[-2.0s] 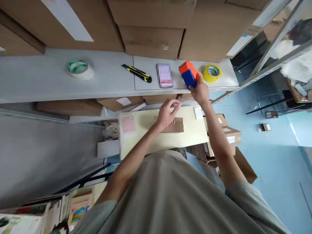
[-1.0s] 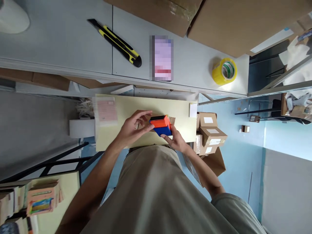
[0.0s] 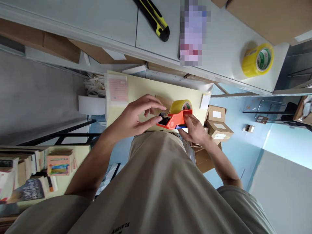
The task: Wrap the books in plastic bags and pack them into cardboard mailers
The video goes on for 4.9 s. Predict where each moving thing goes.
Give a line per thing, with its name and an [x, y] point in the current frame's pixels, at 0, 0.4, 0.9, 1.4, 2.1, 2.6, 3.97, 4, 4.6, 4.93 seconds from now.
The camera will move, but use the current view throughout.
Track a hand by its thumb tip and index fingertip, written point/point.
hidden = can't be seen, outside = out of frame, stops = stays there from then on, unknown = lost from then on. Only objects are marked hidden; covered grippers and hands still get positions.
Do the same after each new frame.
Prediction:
orange and blue tape dispenser: [176, 118] [169, 123] [168, 126] [177, 120] [174, 112] [177, 115] [205, 127] [205, 127] [204, 126] [200, 123]
small cardboard mailer box: [168, 105] [168, 105] [168, 105] [168, 105] [168, 105] [168, 105] [176, 115] [176, 115] [173, 114] [172, 114]
left hand: [165, 119]/[165, 111] [160, 121]/[156, 119] [147, 116]/[144, 116] [148, 103]/[144, 107] [154, 100]/[151, 102] [161, 105]/[157, 106] [161, 108]/[160, 108] stops
right hand: [177, 129]/[176, 118] [170, 135]/[171, 124] [163, 135]/[173, 127] [170, 123]/[185, 126] [165, 112]/[178, 118] [169, 116]/[181, 121] [202, 130]/[209, 133] [202, 130]/[209, 133] [203, 129]/[207, 129] [199, 125]/[203, 126]

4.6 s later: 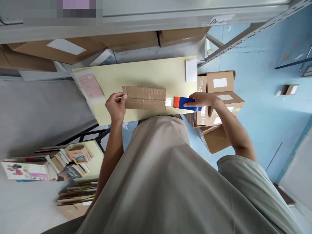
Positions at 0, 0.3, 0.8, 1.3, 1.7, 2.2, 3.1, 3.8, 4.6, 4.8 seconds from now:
orange and blue tape dispenser: [187, 103] [183, 101] [183, 92] outside outside outside stops
small cardboard mailer box: [145, 98] [145, 98] [147, 99] [144, 106] [144, 106] [144, 100] [134, 78] [137, 89] [134, 93] [132, 91]
left hand: [126, 94]/[124, 95] [126, 94]/[125, 95] [126, 94]/[124, 93] [146, 31]/outside [148, 55]/[139, 21] unknown
right hand: [182, 108]/[191, 107] [178, 104]/[187, 104] [179, 96]/[187, 96] outside outside [159, 97]/[164, 97] [160, 98]/[165, 94] [155, 83]/[158, 83] [153, 89]/[159, 97] [154, 87]/[162, 95]

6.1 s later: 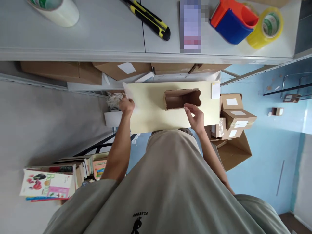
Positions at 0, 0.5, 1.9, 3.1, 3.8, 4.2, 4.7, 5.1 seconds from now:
pink book in plastic bag: [143, 97] [161, 101] [182, 101] [179, 101] [179, 101] hidden hidden hidden
right hand: [185, 107]/[183, 106] [171, 107]/[169, 104] [194, 96]/[188, 97] [198, 98]/[198, 95] [191, 104]/[189, 100] [191, 99]/[191, 91] [193, 99]/[190, 96] [192, 100]/[189, 98]

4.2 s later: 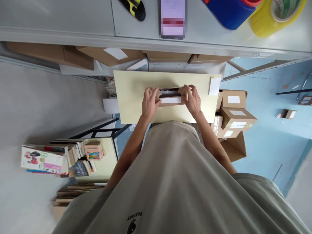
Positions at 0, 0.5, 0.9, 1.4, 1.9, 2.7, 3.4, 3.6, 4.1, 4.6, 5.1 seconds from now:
orange and blue tape dispenser: [232, 11] [232, 11] [232, 11] [232, 11] [232, 11] [232, 11] [232, 11] [232, 11] [232, 11] [226, 5] [181, 99]
small cardboard mailer box: [171, 96] [170, 96] [170, 96] [170, 97] [170, 96] [171, 98] [176, 101] [175, 100] stops
left hand: [162, 100]/[158, 89] [157, 98]/[158, 93] [158, 98]/[158, 96] [158, 99]/[158, 97] [159, 96]/[159, 96] [155, 96]/[157, 97] [160, 97]/[162, 97] [160, 98]/[162, 97] [178, 67]/[181, 68] [204, 59]/[209, 56] [177, 110]/[176, 108]
right hand: [183, 95]/[183, 85] [184, 95]/[182, 91] [184, 96]/[182, 94] [185, 97]/[182, 96] [184, 95]/[183, 96] [186, 96]/[184, 96] [190, 101]/[189, 101] [190, 101]/[189, 101] [209, 65]/[208, 60] [214, 32]/[222, 21] [177, 106]/[181, 102]

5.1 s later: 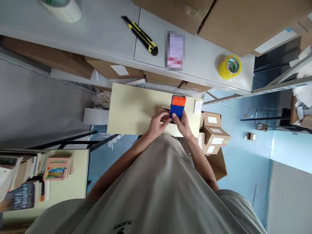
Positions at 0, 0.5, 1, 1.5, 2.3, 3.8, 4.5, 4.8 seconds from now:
orange and blue tape dispenser: [177, 108] [155, 118] [143, 122] [143, 122] [150, 127] [159, 114] [162, 116] [159, 116]
small cardboard mailer box: [165, 112] [165, 112] [165, 112] [165, 112] [165, 112] [166, 113] [169, 114] [171, 115]
left hand: [172, 118]/[170, 117] [152, 118]/[150, 105] [141, 124]/[145, 117] [143, 122]/[146, 116] [147, 119]/[148, 120] [157, 111]/[155, 112] [166, 124]/[160, 104] [165, 123]/[165, 110]
right hand: [173, 113]/[174, 112] [161, 127]/[168, 120] [153, 131]/[161, 125] [154, 131]/[163, 124] [155, 134]/[163, 129] [160, 117]/[172, 118] [163, 118]/[174, 118] [161, 118]/[171, 117]

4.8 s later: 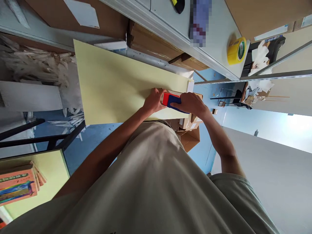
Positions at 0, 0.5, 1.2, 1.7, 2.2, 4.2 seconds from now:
orange and blue tape dispenser: [175, 102] [180, 102] [178, 102] [175, 103] [190, 104] hidden
small cardboard mailer box: [171, 99] [171, 100] [177, 102] [174, 102] [176, 100] [146, 91]
left hand: [167, 107]/[166, 93] [162, 103]/[164, 96] [174, 110]/[168, 93] [172, 109]/[161, 95] [174, 109]/[164, 95] [139, 109]/[129, 99]
right hand: [171, 104]/[179, 102] [175, 105]/[183, 101] [173, 105]/[178, 98] [171, 100]/[173, 98] [185, 105]/[191, 102] unknown

